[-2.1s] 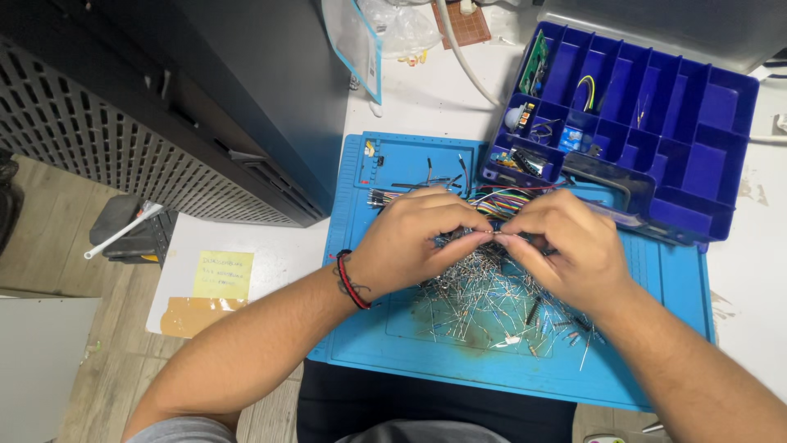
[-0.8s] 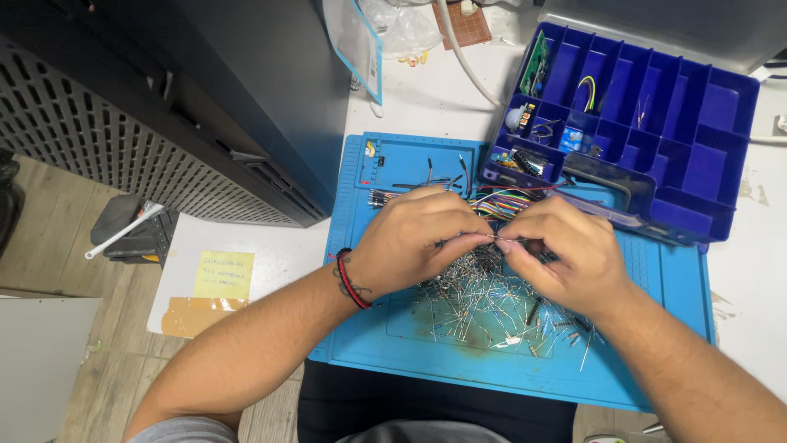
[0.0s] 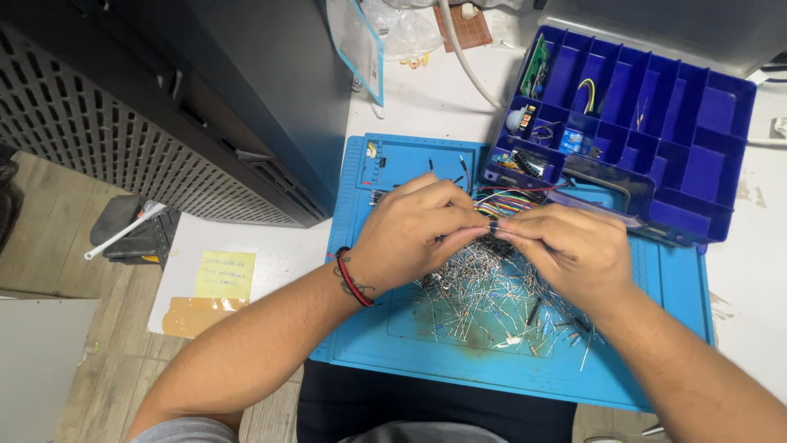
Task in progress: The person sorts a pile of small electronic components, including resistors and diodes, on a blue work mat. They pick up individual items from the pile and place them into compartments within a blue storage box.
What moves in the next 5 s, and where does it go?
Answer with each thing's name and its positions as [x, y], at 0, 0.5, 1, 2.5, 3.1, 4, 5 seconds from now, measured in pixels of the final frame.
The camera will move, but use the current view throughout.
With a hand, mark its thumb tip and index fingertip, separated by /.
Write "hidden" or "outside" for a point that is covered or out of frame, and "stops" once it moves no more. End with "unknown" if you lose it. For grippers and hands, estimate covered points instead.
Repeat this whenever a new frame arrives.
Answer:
small resistor with thin leads: [493, 229] [495, 227] [494, 229] [612, 102] stops
left hand: [482, 226]/[484, 223] [485, 226]/[488, 221] [482, 231]/[492, 226] [467, 208]/[462, 200] [455, 261]/[458, 250] [464, 229]/[461, 230] [482, 228]/[482, 229]
right hand: [501, 225]/[501, 232] [501, 224]/[506, 231] [497, 228]/[504, 238] [687, 108]/[693, 84] [495, 290]/[491, 248] [509, 247]/[506, 242] [504, 243]/[504, 236]

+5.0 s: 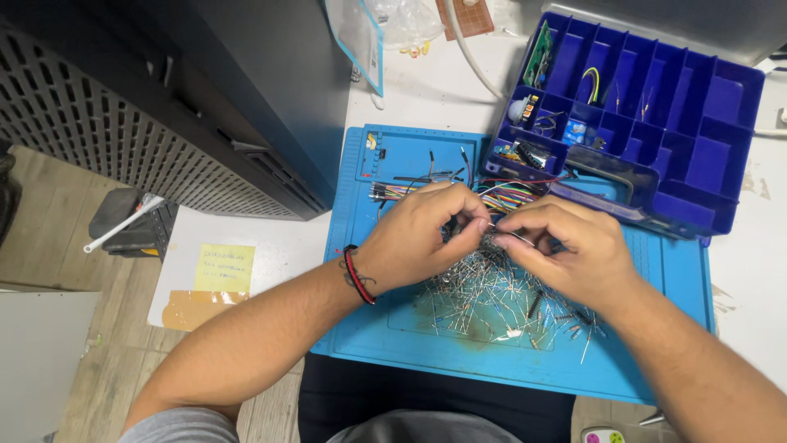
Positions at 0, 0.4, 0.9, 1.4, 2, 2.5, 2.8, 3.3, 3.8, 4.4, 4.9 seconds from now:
small diode with thin leads: [493, 230] [498, 224] [500, 226] [652, 91] hidden hidden hidden hidden hidden hidden hidden
left hand: [483, 222]/[482, 223] [486, 231]/[491, 221] [489, 225]/[499, 222] [482, 226]/[479, 215] [417, 275]/[418, 271] [420, 268]/[427, 266] [417, 260]/[424, 254] [417, 251]/[433, 252] [422, 244]/[432, 247] [435, 225]/[450, 227] [431, 238]/[433, 244]
right hand: [505, 238]/[505, 230] [510, 220]/[508, 218] [510, 219]/[507, 218] [658, 104]/[662, 98] [532, 207]/[544, 202] [460, 283]/[466, 270] [464, 277]/[479, 266] [465, 277]/[453, 273] [466, 278]/[452, 273] [463, 273]/[467, 266] [468, 270]/[457, 267]

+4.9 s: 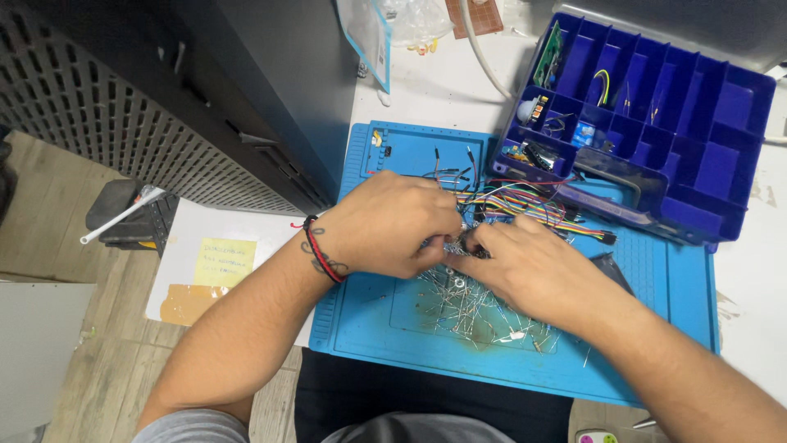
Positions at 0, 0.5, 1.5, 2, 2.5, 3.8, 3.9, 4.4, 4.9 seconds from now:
small black and silver component: hidden hidden hidden [480, 234] [498, 218] [512, 223] [520, 219] [655, 147] [639, 152]
left hand: [437, 238]/[439, 244] [444, 247]/[446, 250] [473, 272]/[459, 266] [464, 239]/[455, 237] [486, 217]/[501, 210] [498, 221]/[518, 206] [501, 223]/[524, 195] [493, 215]/[506, 172] [499, 227]/[509, 195]
right hand: [474, 271]/[461, 267] [474, 274]/[482, 265] [502, 271]/[507, 265] [514, 243]/[502, 234] [520, 228]/[510, 226] [513, 224]/[519, 214] [521, 224]/[527, 215] [662, 157]/[675, 151] [550, 216]/[561, 187]

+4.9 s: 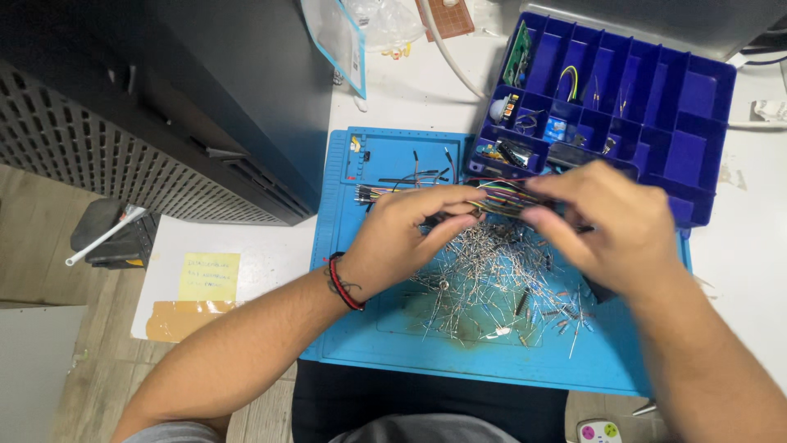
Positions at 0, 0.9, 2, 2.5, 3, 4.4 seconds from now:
left hand: [474, 226]/[481, 194] [471, 223]/[466, 175] [456, 250]/[424, 247] [423, 229]/[406, 237] [432, 228]/[412, 238] [413, 226]/[414, 227]
right hand: [524, 212]/[532, 184] [523, 181]/[525, 181] [522, 232]/[517, 224] [526, 221]/[522, 214] [517, 229]/[509, 220] [460, 242]/[451, 239]

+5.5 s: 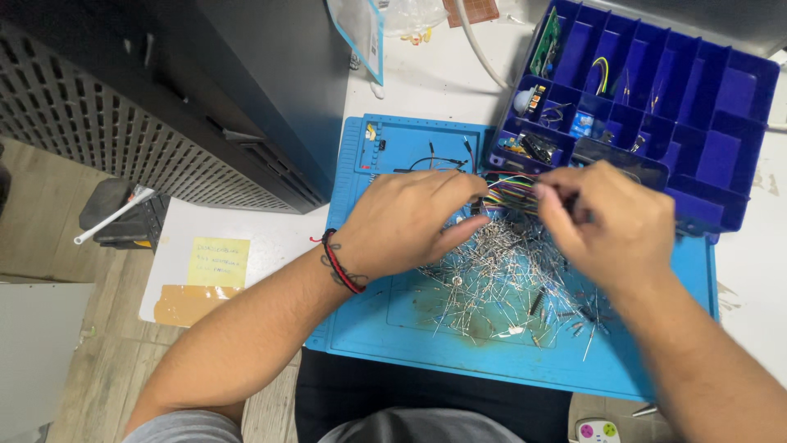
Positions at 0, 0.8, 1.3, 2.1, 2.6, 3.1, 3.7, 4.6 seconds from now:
small resistor with thin leads: hidden hidden [492, 251] [501, 234] [502, 226] [523, 203] [680, 65] hidden
left hand: [483, 222]/[474, 192] [482, 272]/[500, 239] [475, 257]/[469, 255] [491, 236]/[491, 234] [493, 229]/[491, 224] [484, 208]/[484, 201] [485, 219]/[486, 214] [497, 224]/[499, 224]
right hand: [546, 183]/[544, 181] [574, 167]/[569, 164] [562, 175]/[559, 177] [509, 239]/[510, 233] [509, 230]/[508, 224] [535, 199]/[543, 200] [688, 75]/[707, 74] [504, 221]/[504, 210]

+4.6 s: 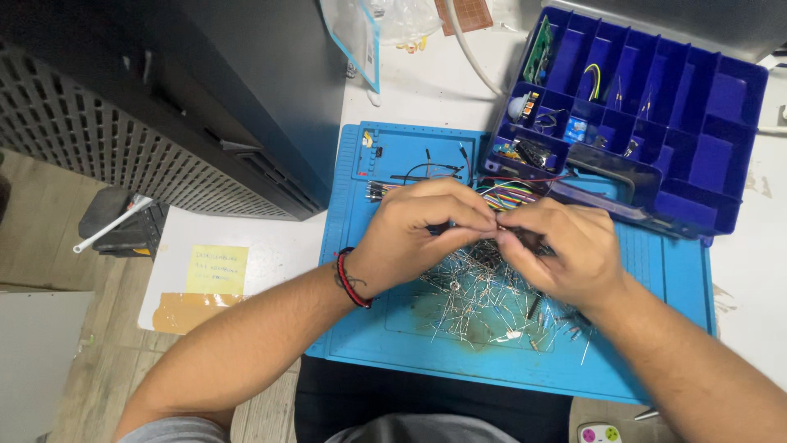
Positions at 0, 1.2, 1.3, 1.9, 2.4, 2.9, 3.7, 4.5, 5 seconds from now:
small dark capacitor: [497, 226] [501, 222] [501, 226] [502, 224] [502, 224] [611, 116] hidden hidden hidden
left hand: [492, 231]/[494, 231] [489, 226]/[499, 215] [494, 228]/[502, 220] [489, 225]/[501, 222] [491, 226]/[503, 224] [472, 196]/[477, 195] [487, 267]/[500, 238] [484, 234]/[470, 225] [474, 212]/[474, 204]
right hand: [500, 228]/[500, 217] [501, 220]/[507, 221] [499, 223]/[506, 225] [504, 222]/[507, 220] [506, 224]/[504, 223] [635, 125]/[638, 119] [561, 208]/[563, 198] [518, 228]/[525, 216] [519, 215]/[521, 213]

